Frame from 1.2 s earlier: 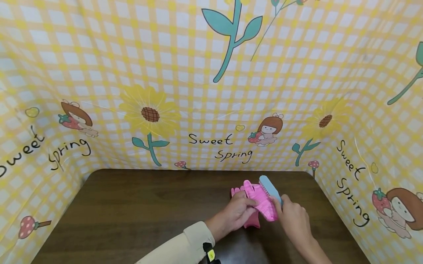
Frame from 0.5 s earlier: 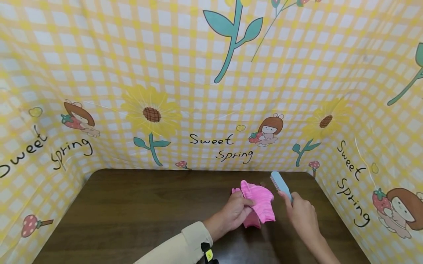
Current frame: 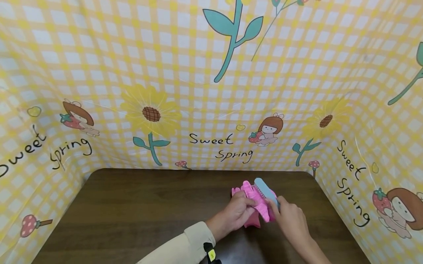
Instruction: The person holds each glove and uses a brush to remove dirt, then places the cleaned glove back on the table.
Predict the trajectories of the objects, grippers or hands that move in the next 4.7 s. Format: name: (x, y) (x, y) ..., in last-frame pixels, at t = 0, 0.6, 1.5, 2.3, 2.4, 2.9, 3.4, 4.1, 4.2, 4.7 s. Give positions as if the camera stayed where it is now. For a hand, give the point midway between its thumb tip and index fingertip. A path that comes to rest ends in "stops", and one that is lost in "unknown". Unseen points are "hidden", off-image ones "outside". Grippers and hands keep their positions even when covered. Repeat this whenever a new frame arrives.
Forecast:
light blue brush: (269, 195) (277, 193) (270, 195) (282, 191) (273, 193) (271, 196) (278, 193) (271, 194) (274, 193) (280, 187)
right hand: (264, 204) (271, 201) (267, 205) (275, 200) (269, 202) (267, 205) (274, 201) (268, 204) (270, 203) (268, 199)

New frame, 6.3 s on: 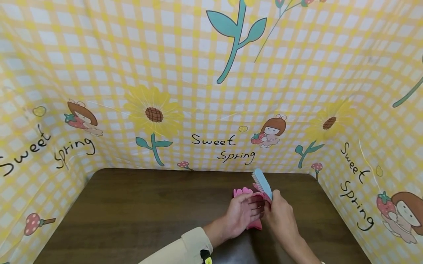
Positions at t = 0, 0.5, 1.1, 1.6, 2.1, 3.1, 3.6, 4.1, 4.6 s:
light blue brush: (266, 188) (282, 185) (281, 187) (285, 186) (266, 203) (278, 198) (278, 200) (278, 195) (271, 198)
right hand: (261, 200) (265, 199) (266, 198) (277, 198) (262, 212) (273, 206) (273, 207) (272, 204) (267, 208)

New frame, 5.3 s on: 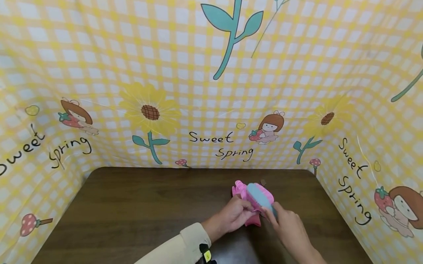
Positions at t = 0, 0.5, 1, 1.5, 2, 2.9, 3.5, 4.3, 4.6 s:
light blue brush: (263, 199) (272, 195) (274, 189) (266, 195) (274, 191) (270, 195) (260, 200) (274, 190) (257, 202)
right hand: (260, 209) (267, 205) (266, 198) (261, 204) (269, 199) (264, 202) (257, 208) (268, 198) (256, 209)

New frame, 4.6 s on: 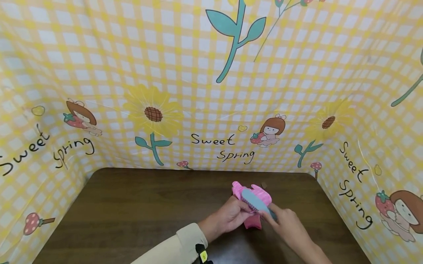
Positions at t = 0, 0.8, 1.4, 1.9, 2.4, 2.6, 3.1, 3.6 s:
pink knit glove: (252, 197) (256, 203) (251, 201) (255, 201) (251, 201) (253, 202) (229, 207) (219, 212)
light blue brush: (258, 204) (273, 195) (264, 200) (274, 195) (263, 203) (270, 198) (292, 196) (288, 199)
left hand: (246, 199) (247, 202) (244, 198) (245, 201) (243, 199) (243, 200) (220, 204) (210, 201)
right hand: (257, 211) (268, 204) (263, 212) (269, 204) (261, 213) (266, 208) (286, 199) (282, 204)

